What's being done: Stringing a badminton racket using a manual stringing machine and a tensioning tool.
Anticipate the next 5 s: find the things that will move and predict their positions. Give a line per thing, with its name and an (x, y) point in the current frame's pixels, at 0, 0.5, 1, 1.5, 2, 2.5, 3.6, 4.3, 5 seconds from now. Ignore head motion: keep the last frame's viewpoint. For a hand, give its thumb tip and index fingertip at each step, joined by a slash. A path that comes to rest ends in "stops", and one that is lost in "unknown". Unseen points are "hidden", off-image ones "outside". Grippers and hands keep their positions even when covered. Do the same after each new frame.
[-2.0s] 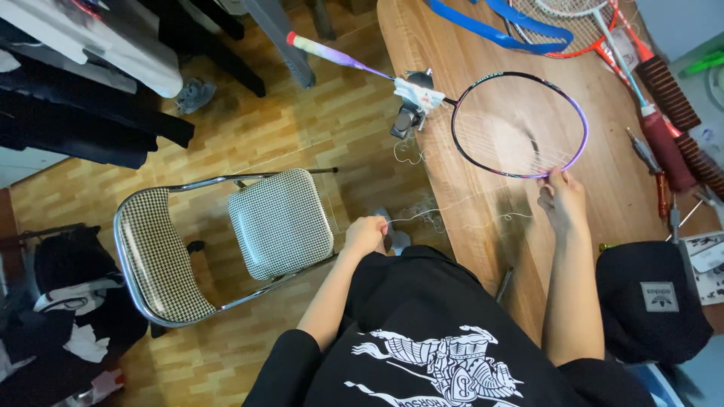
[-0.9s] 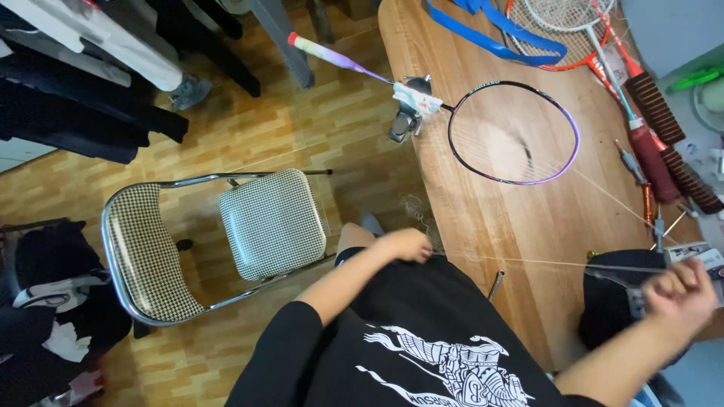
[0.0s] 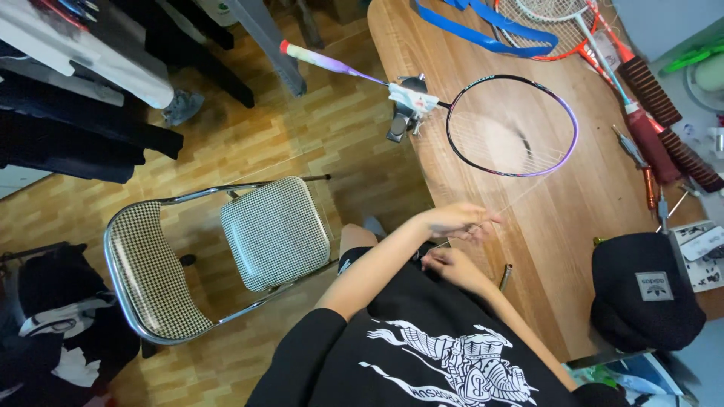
white racket string: (507, 207) (522, 215) (503, 224) (508, 221) (499, 221) (514, 226) (537, 234) (396, 115) (353, 140)
left hand: (483, 212)/(492, 223) (481, 236)/(485, 238) (410, 129)/(411, 128) (418, 125)/(421, 125) (422, 129)/(419, 125) (405, 154)/(411, 162) (398, 130)/(401, 124) (357, 123)/(361, 116) (315, 159)/(282, 133)
right hand: (431, 262)/(429, 268) (565, 176)/(564, 173) (568, 178)/(565, 179) (571, 172)/(564, 175) (561, 177)/(554, 180) (600, 183)/(596, 186) (644, 208)/(642, 210) (595, 174)/(580, 176) (420, 145)/(422, 148)

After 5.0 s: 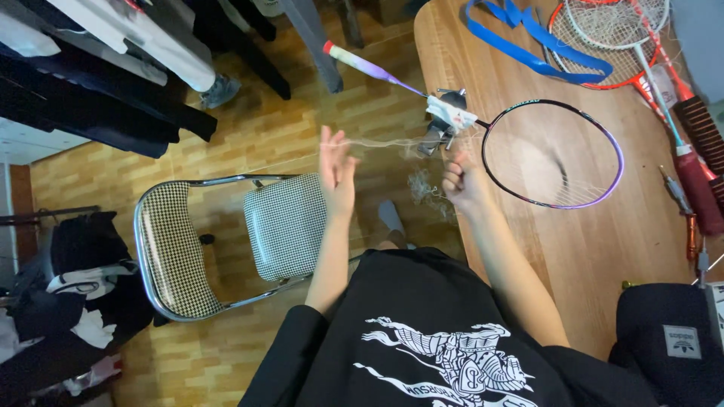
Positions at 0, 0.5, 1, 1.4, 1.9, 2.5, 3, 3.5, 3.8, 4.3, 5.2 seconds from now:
white racket string: (390, 144) (406, 172) (403, 170) (395, 118) (461, 255) (465, 245) (571, 220) (593, 225) (591, 214) (487, 249) (510, 213)
left hand: (351, 159)/(322, 130) (325, 116)/(291, 92) (327, 87)/(335, 64) (342, 117)/(352, 116) (494, 235)/(500, 239) (354, 266)/(354, 270) (457, 130)/(460, 111) (449, 129)/(446, 126) (430, 133)/(424, 133) (451, 185)/(458, 182) (479, 216)/(485, 225)
right hand: (456, 156)/(459, 159) (497, 206)/(497, 213) (506, 210)/(498, 218) (605, 182)/(597, 182) (433, 277)/(435, 278) (587, 209)/(583, 210) (552, 243)/(545, 248) (577, 257)/(571, 261) (578, 245)/(573, 248) (531, 311)/(523, 313) (539, 239)/(527, 238)

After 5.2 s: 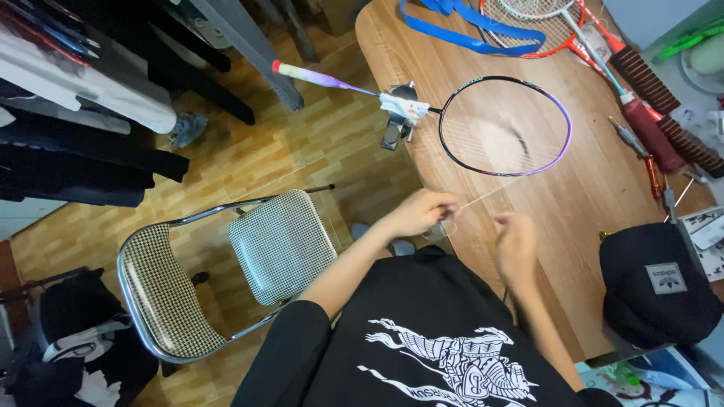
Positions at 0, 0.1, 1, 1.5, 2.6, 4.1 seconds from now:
white racket string: (475, 199) (467, 201) (528, 213) (534, 211) (527, 214) (524, 215)
left hand: (447, 208)/(454, 215) (430, 218)/(442, 221) (471, 266)/(483, 264) (471, 273)/(483, 274) (468, 275)/(477, 277) (465, 272)/(475, 274)
right hand: (508, 219)/(498, 220) (547, 207)/(533, 218) (592, 154)/(588, 153) (585, 163)/(576, 164) (572, 161)/(570, 160) (570, 156)/(567, 158)

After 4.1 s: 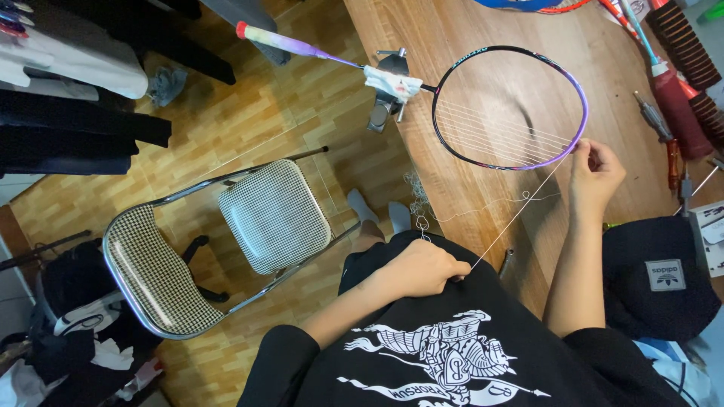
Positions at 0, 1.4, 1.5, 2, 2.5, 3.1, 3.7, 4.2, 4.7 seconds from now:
white racket string: (520, 211) (494, 246) (492, 248) (486, 250) stops
right hand: (583, 142)/(579, 143) (498, 94)/(500, 96) (473, 96)/(475, 95) (453, 105)/(454, 102) (451, 105)/(450, 101) (454, 102)/(458, 97) (456, 101)/(466, 100) (452, 102)/(462, 100) (450, 101)/(456, 97)

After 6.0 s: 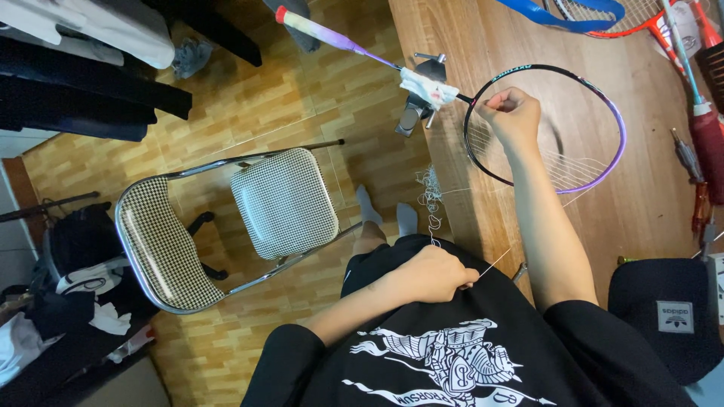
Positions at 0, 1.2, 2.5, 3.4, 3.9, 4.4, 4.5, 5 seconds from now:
white racket string: (497, 260) (430, 145) (395, 203) (382, 192) (406, 179) (391, 146) (379, 152) (359, 181)
left hand: (463, 285)/(466, 284) (400, 138)/(401, 143) (360, 233)/(366, 240) (301, 247)/(307, 243) (373, 218)/(378, 225) (348, 174)/(346, 178) (339, 177)/(335, 183) (201, 285)/(197, 295)
right hand: (481, 106)/(491, 107) (449, 146)/(449, 142) (342, 296)/(342, 294) (327, 254)/(326, 260) (364, 257)/(359, 254) (455, 101)/(446, 103) (417, 112)/(412, 111) (447, 118)/(435, 125)

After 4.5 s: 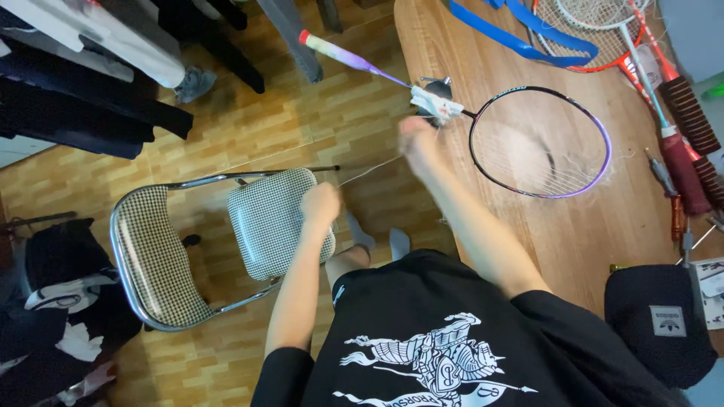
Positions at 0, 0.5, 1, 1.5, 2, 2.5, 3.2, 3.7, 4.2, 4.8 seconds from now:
white racket string: (373, 168) (352, 196) (412, 157) (417, 161) (404, 155) (366, 160) (371, 200) (388, 208) (370, 204) (387, 187)
left hand: (333, 193)/(329, 198) (179, 307)/(173, 318) (316, 224)/(323, 220) (399, 183)/(406, 188) (376, 181)/(382, 180) (252, 214)/(247, 221) (219, 311)/(218, 315) (347, 240)/(357, 244) (262, 274)/(259, 276) (322, 248)/(318, 254)
right hand: (409, 132)/(405, 130) (436, 138)/(425, 144) (394, 163)/(390, 176) (467, 192)/(457, 189) (688, 165)/(658, 159) (255, 234)/(264, 241) (450, 172)/(438, 178) (351, 282)/(347, 283) (428, 155)/(425, 149) (357, 234)/(350, 224)

